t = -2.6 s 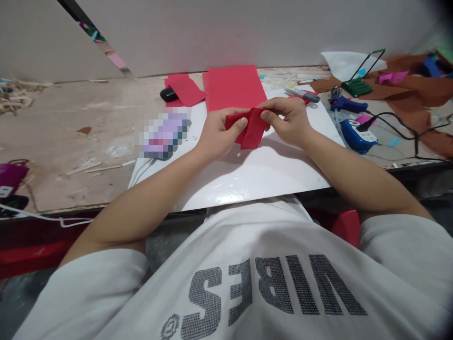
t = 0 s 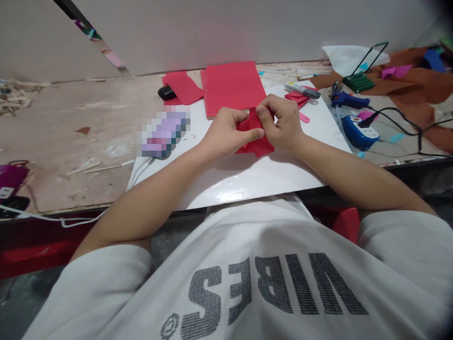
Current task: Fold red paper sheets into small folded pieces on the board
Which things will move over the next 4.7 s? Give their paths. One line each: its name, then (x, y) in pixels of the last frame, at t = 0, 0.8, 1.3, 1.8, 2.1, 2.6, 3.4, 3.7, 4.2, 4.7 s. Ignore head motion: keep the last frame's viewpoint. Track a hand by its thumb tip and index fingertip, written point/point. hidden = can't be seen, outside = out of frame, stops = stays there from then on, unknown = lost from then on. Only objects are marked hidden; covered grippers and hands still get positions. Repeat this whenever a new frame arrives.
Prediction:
small folded red paper: (255, 135) (257, 123) (253, 114) (253, 115) (251, 117) (248, 115) (244, 115) (240, 109) (247, 111) (249, 111)
left hand: (263, 132)/(243, 133) (252, 136)/(238, 129) (250, 131)/(240, 125) (247, 133)/(239, 128) (242, 135)/(238, 131) (245, 115)/(230, 115) (247, 114)/(234, 109) (243, 111)/(223, 91) unknown
right hand: (255, 107)/(256, 119) (267, 90)/(269, 108) (251, 103)/(254, 112) (270, 77)/(274, 89) (258, 104)/(268, 86) (248, 128)/(254, 117) (240, 125)/(251, 120) (244, 120)/(257, 107) (245, 110)/(260, 105) (251, 111)/(261, 110)

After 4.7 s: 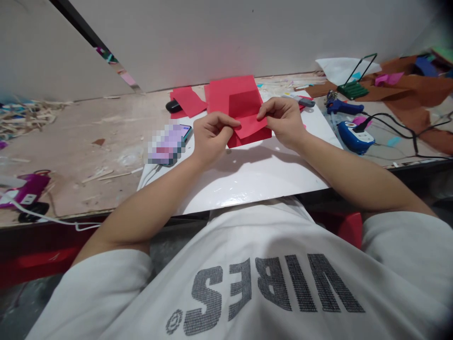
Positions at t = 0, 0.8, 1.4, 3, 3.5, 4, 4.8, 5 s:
small folded red paper: (248, 120) (246, 119) (246, 126) (251, 131) (250, 129) (248, 126) (241, 107) (243, 103)
left hand: (235, 123)/(235, 126) (244, 127)/(234, 108) (244, 128)/(244, 135) (253, 131)/(242, 138) (246, 130)/(235, 137) (238, 128)/(233, 134) (245, 127)/(231, 107) (249, 134)/(243, 109)
right hand: (250, 121)/(259, 119) (249, 120)/(249, 113) (242, 131)/(248, 122) (242, 137)/(250, 125) (248, 135)/(257, 122) (252, 127)/(260, 115) (240, 124)/(250, 121) (242, 131)/(240, 119)

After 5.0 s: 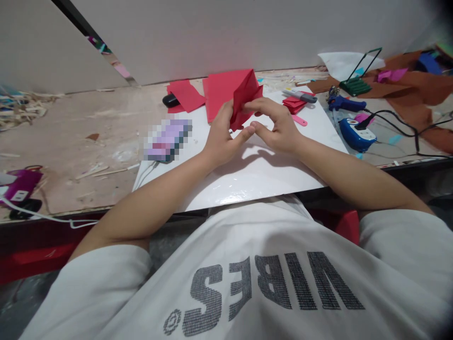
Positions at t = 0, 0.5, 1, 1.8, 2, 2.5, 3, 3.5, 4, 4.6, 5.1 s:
small folded red paper: (244, 97) (248, 119) (252, 111) (252, 123) (251, 126) (249, 130) (247, 130) (246, 130) (247, 131) (248, 123) (246, 118)
left hand: (250, 130)/(244, 104) (242, 117)/(238, 122) (239, 114)/(241, 105) (232, 110)/(241, 115) (228, 114)/(238, 121) (237, 130)/(238, 131) (246, 124)/(244, 123) (243, 120)/(238, 122) (247, 122)/(242, 124) (243, 112)/(233, 117) (233, 106)/(229, 115)
right hand: (242, 127)/(240, 114) (242, 121)/(248, 110) (246, 111)/(261, 107) (249, 111)/(260, 112) (252, 112)/(260, 116) (242, 123)/(249, 121) (241, 126)/(247, 126) (243, 122)/(250, 124) (246, 125)/(249, 125) (248, 118)/(258, 118) (247, 112)/(258, 107)

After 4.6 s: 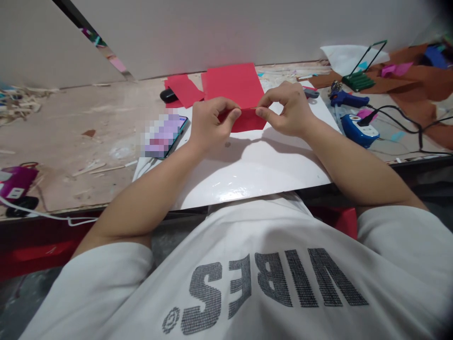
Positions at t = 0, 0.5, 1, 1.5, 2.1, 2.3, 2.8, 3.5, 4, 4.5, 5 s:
small folded red paper: (248, 119) (246, 114) (248, 110) (247, 112) (245, 122) (241, 122) (239, 112) (239, 111) (241, 113) (242, 123) (243, 127)
left hand: (242, 108)/(233, 113) (233, 100)/(228, 111) (236, 103)/(233, 107) (250, 116)/(241, 119) (247, 116)/(236, 122) (248, 121)/(236, 123) (240, 119)/(236, 123) (239, 119)/(237, 120) (245, 120)/(239, 124) (250, 121)/(240, 109) (252, 125)/(243, 108)
right hand: (248, 114)/(258, 114) (246, 107)/(258, 102) (242, 108)/(252, 104) (242, 104)/(253, 91) (243, 109)/(253, 106) (242, 115)/(250, 111) (245, 122)/(243, 111) (244, 120)/(251, 114) (243, 114)/(249, 107) (241, 115)/(247, 116) (240, 115)/(252, 119)

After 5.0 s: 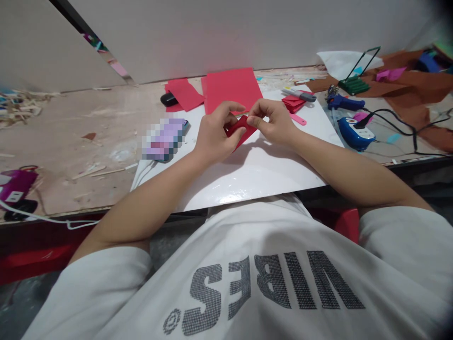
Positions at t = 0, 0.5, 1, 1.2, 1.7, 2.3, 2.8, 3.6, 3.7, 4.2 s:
small folded red paper: (242, 129) (240, 129) (241, 113) (245, 115) (247, 117) (239, 125) (235, 115) (236, 120) stops
left hand: (251, 128)/(242, 112) (234, 115)/(235, 112) (232, 103)/(228, 107) (232, 106)/(229, 110) (244, 124)/(232, 118) (242, 120)/(233, 121) (241, 128)/(232, 114) (240, 132)/(233, 119) (239, 132)/(234, 120) (239, 130)/(234, 123)
right hand: (239, 118)/(251, 122) (252, 104)/(264, 118) (244, 133)/(239, 92) (242, 124)/(238, 113) (244, 116)/(250, 111) (250, 113)/(250, 109) (242, 121)/(253, 111) (239, 127)/(251, 117) (240, 128)/(251, 117) (247, 127)/(246, 123)

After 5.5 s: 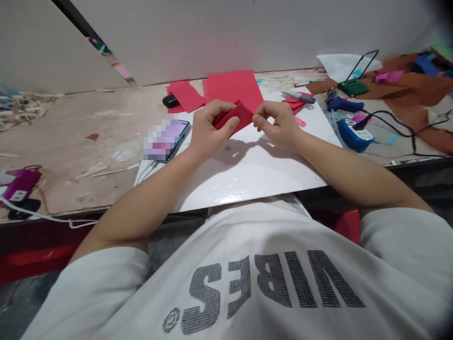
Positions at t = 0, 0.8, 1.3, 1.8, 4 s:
small folded red paper: (236, 116) (237, 124) (240, 132) (243, 131) (292, 99)
gray and yellow utility knife: (299, 96) (299, 96) (299, 96) (299, 96) (333, 68)
left hand: (241, 117)/(235, 115) (244, 121)/(234, 117) (249, 129)/(241, 127) (241, 116)/(227, 122) (286, 99)/(287, 94)
right hand: (244, 118)/(252, 123) (246, 117)/(246, 126) (248, 127)/(258, 135) (246, 118)/(266, 130) (301, 82)/(303, 91)

